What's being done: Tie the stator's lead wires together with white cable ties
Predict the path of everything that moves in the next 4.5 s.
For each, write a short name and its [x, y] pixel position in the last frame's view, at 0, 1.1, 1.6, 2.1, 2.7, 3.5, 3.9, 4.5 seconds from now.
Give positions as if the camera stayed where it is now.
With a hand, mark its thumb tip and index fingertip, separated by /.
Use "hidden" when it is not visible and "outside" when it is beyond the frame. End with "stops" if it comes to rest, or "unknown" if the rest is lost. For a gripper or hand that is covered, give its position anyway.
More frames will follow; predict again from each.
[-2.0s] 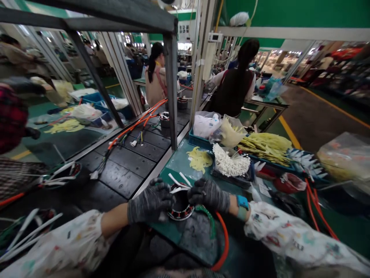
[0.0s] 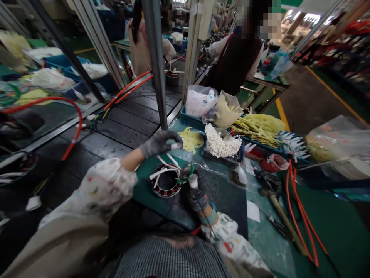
stator with white leads and orange cable: [166, 182] [169, 181] [169, 181] [168, 181] [171, 194] [175, 193] [181, 192] [180, 192]
curved yellow insulation piece: [184, 141] [171, 178] [178, 183] hidden hidden hidden hidden hidden
left hand: [183, 147]/[182, 145] [162, 183]/[170, 181] [166, 199]/[174, 189] [156, 180]/[159, 162] [168, 209]/[174, 179] [172, 207]/[176, 179] [176, 208]/[190, 188] [182, 209]/[172, 181]

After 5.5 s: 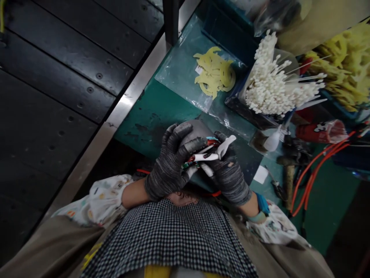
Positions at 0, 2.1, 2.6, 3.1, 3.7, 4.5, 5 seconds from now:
stator with white leads and orange cable: [199, 147] [184, 127] [187, 126] [188, 129] stops
white cable tie: hidden hidden hidden [208, 156] [191, 140] [189, 147] [192, 144]
left hand: [199, 165]/[206, 140] [167, 143]/[186, 140] [184, 144]/[187, 141] [189, 144]/[186, 142] [190, 144]/[194, 142] [191, 145]/[191, 142] [193, 145]/[192, 144]
right hand: [201, 161]/[202, 145] [269, 119]/[269, 112] [295, 125]/[299, 120] [253, 162]/[244, 163] [186, 130]/[189, 133] [193, 139]/[190, 137] [193, 155]/[184, 157]

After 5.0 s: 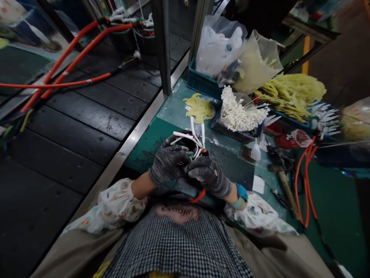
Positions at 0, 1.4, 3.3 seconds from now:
white cable tie: [190, 160] [197, 147] [204, 142]
left hand: [191, 161]/[190, 160] [177, 156]/[175, 157] [180, 162]/[179, 158]
right hand: [191, 168]/[184, 171] [210, 149]/[204, 145] unknown

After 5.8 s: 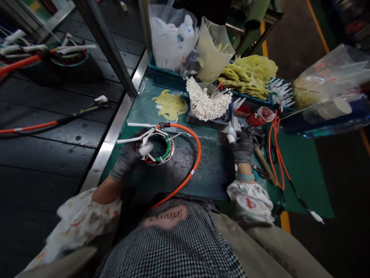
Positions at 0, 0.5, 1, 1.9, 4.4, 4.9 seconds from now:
stator with white leads and orange cable: [157, 148] [163, 154] [167, 169] [178, 163] [188, 146] [190, 149]
small white glue bottle: [232, 129] [182, 173] [179, 181] [194, 172] [234, 136] [234, 136]
white cable tie: [176, 135] [186, 154] [192, 179] hidden hidden hidden
white cable tie: hidden [168, 178] [176, 200] [183, 187] [199, 170] [195, 173]
left hand: [152, 145]/[153, 131] [154, 151]/[158, 136] [161, 174]/[161, 158] [174, 169]/[182, 152] [203, 134]/[197, 135] [205, 139]/[201, 137]
right hand: [229, 136]/[233, 133] [180, 176]/[182, 168] [172, 184]/[173, 176] [188, 172]/[187, 166] [185, 156]/[183, 148] [193, 155]/[188, 147]

